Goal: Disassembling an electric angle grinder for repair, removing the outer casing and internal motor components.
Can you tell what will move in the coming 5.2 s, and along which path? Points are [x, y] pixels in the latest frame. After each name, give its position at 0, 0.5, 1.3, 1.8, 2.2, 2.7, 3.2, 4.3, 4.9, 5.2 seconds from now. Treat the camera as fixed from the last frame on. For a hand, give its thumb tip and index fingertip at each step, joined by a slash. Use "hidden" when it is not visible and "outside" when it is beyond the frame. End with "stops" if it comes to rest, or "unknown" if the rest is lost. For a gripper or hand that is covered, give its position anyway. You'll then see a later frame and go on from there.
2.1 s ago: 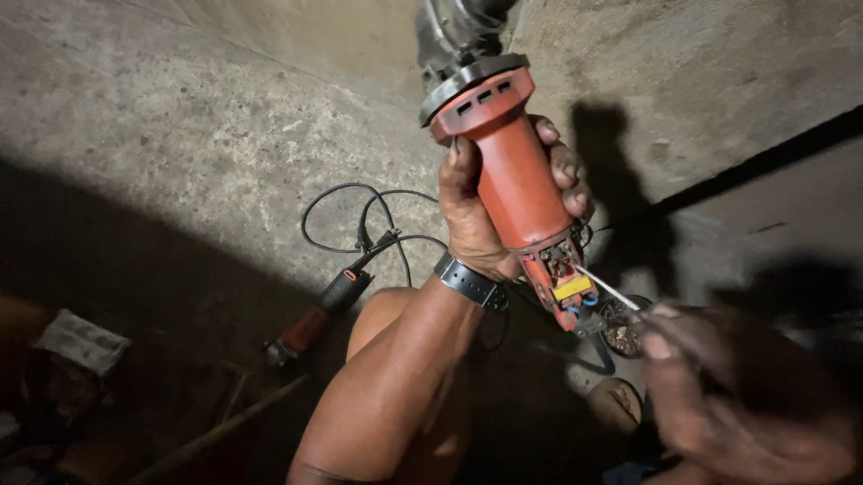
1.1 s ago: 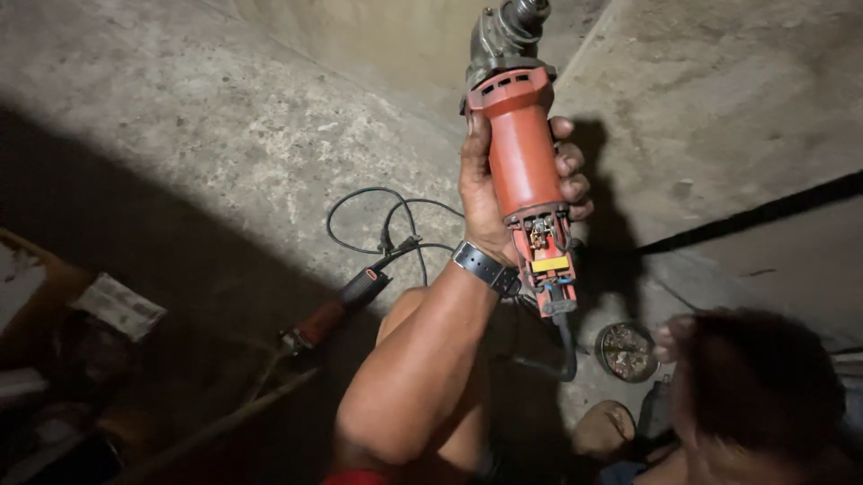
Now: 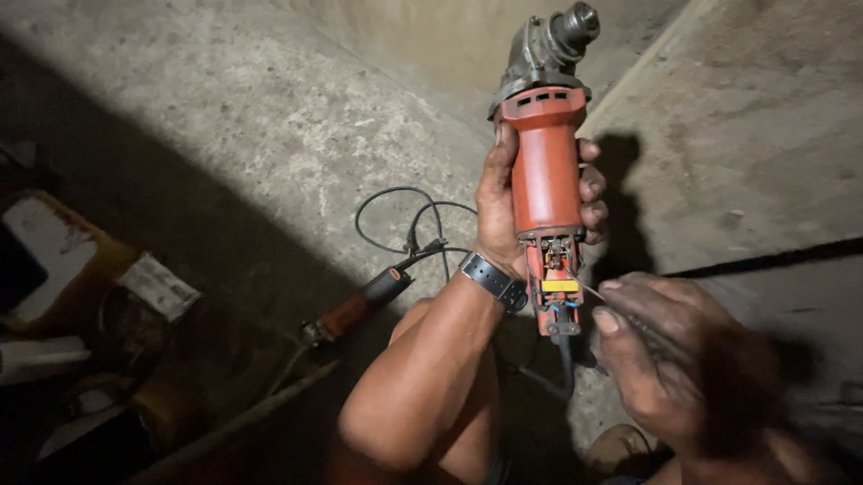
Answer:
red angle grinder motor housing: [547, 186] [558, 186] [562, 188] [561, 187] [562, 187] [567, 190] [572, 195] [590, 196] [600, 208] [603, 208]
metal gear head with armature: [543, 51] [566, 49] [567, 52] [567, 53] [570, 53] [578, 57] [571, 59] [562, 61] [584, 72] [589, 73]
thin metal pick tool: [636, 323] [653, 330] [634, 331] [638, 318] [642, 301] [644, 298] hidden [656, 282] [670, 284] hidden
left hand: [503, 131]/[586, 149] [515, 124]/[602, 146] [521, 129]/[604, 149] [519, 131]/[597, 142] [522, 132]/[602, 150] [529, 134]/[608, 158] [535, 138]/[601, 140] [553, 144]/[610, 149] [571, 156]/[623, 160] [575, 159]/[629, 162]
right hand: [612, 333]/[609, 297] [634, 328]/[639, 310] [602, 324]/[622, 312] [616, 320]/[629, 309] [632, 311]/[644, 296] [635, 312]/[652, 293] [703, 331]/[695, 285] [642, 297]/[632, 266] [645, 300]/[652, 288] [648, 299]/[654, 290]

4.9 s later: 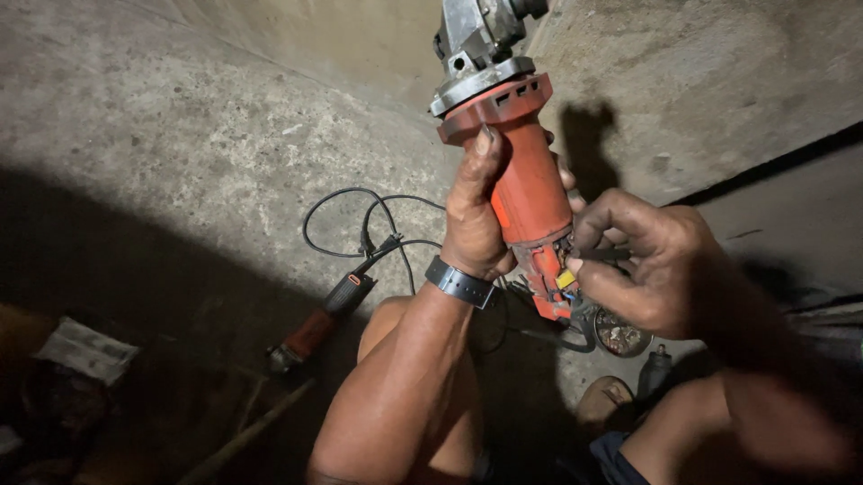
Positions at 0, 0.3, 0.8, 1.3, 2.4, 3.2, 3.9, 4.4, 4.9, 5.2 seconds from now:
metal gear head with armature: [480, 47] [484, 47] [493, 44] [510, 40] [534, 47] [526, 48] [526, 50] [513, 44] stops
thin metal pick tool: [607, 255] hidden hidden hidden [644, 290] [616, 329] [611, 322] [607, 307] [564, 295] [562, 288]
left hand: [484, 140]/[540, 134] [488, 143]/[545, 136] [478, 139]/[551, 143] [480, 138]/[563, 147] [485, 136]/[573, 151] [479, 136]/[568, 157] [479, 137]/[570, 154] [469, 138]/[563, 149] stops
right hand: [586, 274]/[590, 262] [590, 271]/[593, 262] [579, 276]/[583, 261] [585, 276]/[586, 264] [701, 391]/[654, 299] [619, 337]/[621, 320] [621, 338]/[620, 313] [619, 325]/[606, 298] [577, 338]/[578, 312] [586, 330]/[575, 301]

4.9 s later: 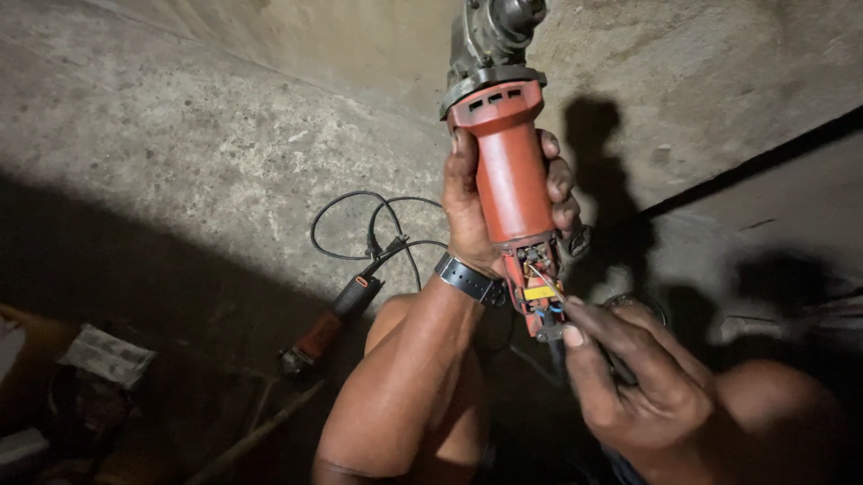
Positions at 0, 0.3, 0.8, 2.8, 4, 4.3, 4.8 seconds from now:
red angle grinder motor housing: [514, 186] [514, 189] [520, 191] [534, 194] [562, 208] [551, 203] [590, 229]
metal gear head with armature: [491, 43] [488, 43] [487, 46] [491, 55] [527, 68] [514, 63] [601, 85]
left hand: [457, 138]/[548, 145] [457, 139]/[548, 144] [462, 145]/[555, 149] [492, 150]/[557, 148] [542, 168]/[570, 161] [527, 164]/[564, 152] [598, 188]/[604, 175]
right hand: [574, 336]/[573, 309] [582, 327]/[570, 299] [590, 334]/[581, 303] [724, 275]/[732, 274] [605, 271]/[616, 263] [612, 273]/[612, 255] [559, 292]/[578, 262]

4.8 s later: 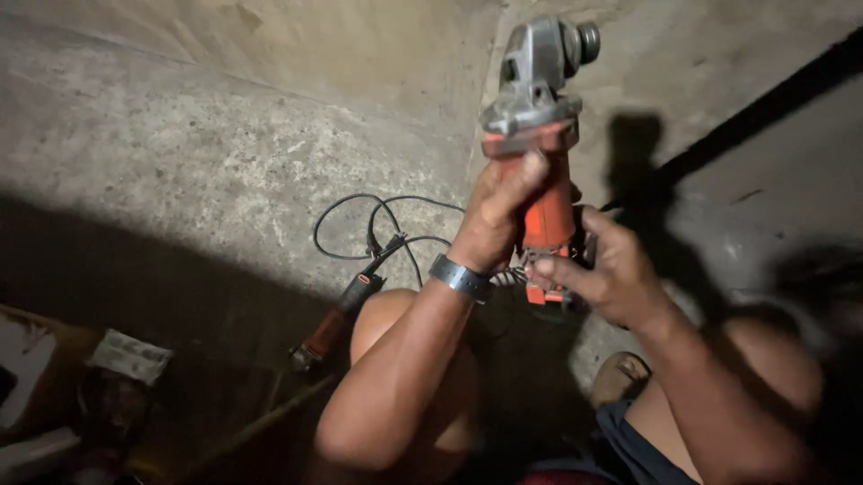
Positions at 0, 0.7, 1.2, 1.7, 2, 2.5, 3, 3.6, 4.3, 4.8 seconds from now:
red angle grinder motor housing: [547, 209] [573, 254] [554, 258] [576, 202] [580, 169] [469, 153] [405, 186] [438, 163] [451, 147] [443, 158]
metal gear head with armature: [539, 74] [651, 256] [610, 270] [650, 253] [655, 253] [548, 226] [485, 229] [519, 231] [566, 246] [606, 271]
thin metal pick tool: hidden hidden hidden [626, 327] [620, 330] [587, 313] [524, 370] hidden hidden hidden
left hand: [543, 169]/[553, 157] [585, 297]/[588, 231] [545, 299]/[553, 238] [560, 207]/[598, 180] [531, 193]/[521, 181] [475, 140]/[485, 141] [393, 166]/[406, 174] [468, 157]/[464, 167] [488, 142]/[490, 142] [429, 130]/[443, 139]
right hand: [528, 271]/[545, 242] [650, 310]/[638, 214] [608, 298]/[604, 263] [674, 272]/[627, 223] [692, 263]/[629, 244] [582, 259]/[576, 253] [514, 345]/[519, 325] [576, 269]/[571, 256] [556, 286]/[571, 222] [616, 329]/[624, 259]

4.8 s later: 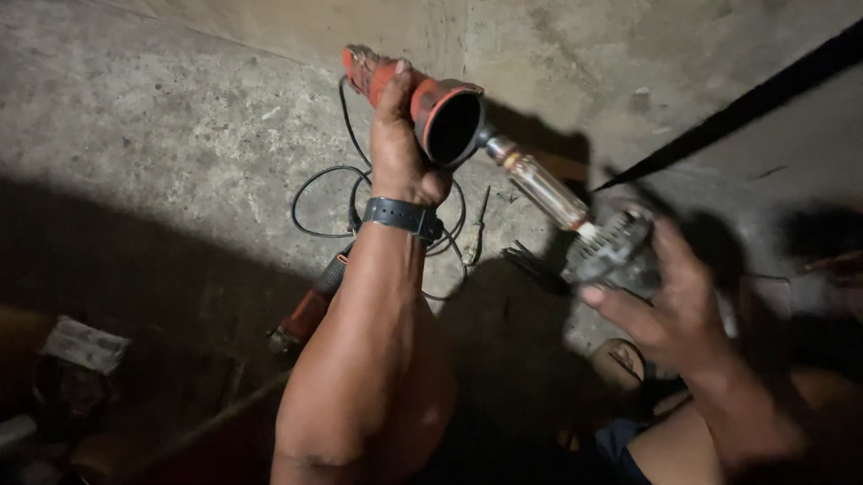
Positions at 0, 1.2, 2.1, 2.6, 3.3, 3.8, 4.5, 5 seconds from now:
red angle grinder motor housing: [418, 105] [443, 131] [343, 136] [393, 141] [438, 154] [468, 123] [492, 131] [496, 138]
metal gear head with armature: [591, 236] [601, 235] [558, 270] [562, 272] [552, 260] [539, 254] stops
left hand: [401, 71]/[419, 83] [391, 83]/[422, 86] [303, 106]/[320, 98] [341, 103]/[384, 100] [410, 116]/[435, 128] [483, 95]/[488, 109] [518, 118]/[503, 128] [515, 121]/[502, 136]
right hand: [596, 297]/[610, 222] [595, 264]/[616, 217] [546, 286]/[575, 260] [568, 270]/[570, 259] [544, 272]/[572, 261] [544, 153]/[555, 165] [549, 182]/[548, 207] [551, 189]/[563, 213]

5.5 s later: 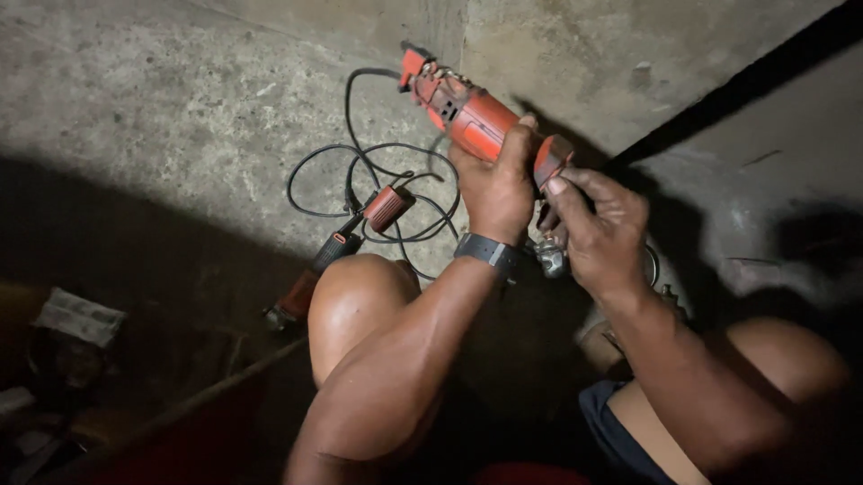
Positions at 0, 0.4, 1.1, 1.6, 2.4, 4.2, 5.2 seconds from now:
red angle grinder motor housing: [485, 124] [461, 133] [497, 135] [509, 133] [498, 119] [256, 244] [559, 95]
screwdriver with pale handle: hidden hidden hidden hidden hidden [490, 227] [699, 213]
left hand: [530, 122]/[484, 128] [486, 114]/[468, 119] [517, 132]/[503, 134] [524, 127]/[504, 133] [517, 117]/[505, 122] [233, 316]/[221, 293] [601, 149]/[550, 57]
right hand: [555, 185]/[547, 185] [568, 175]/[565, 167] [567, 183]/[575, 196] [563, 190]/[572, 213] [569, 178]/[576, 197] [479, 238]/[488, 237] outside/[828, 254]

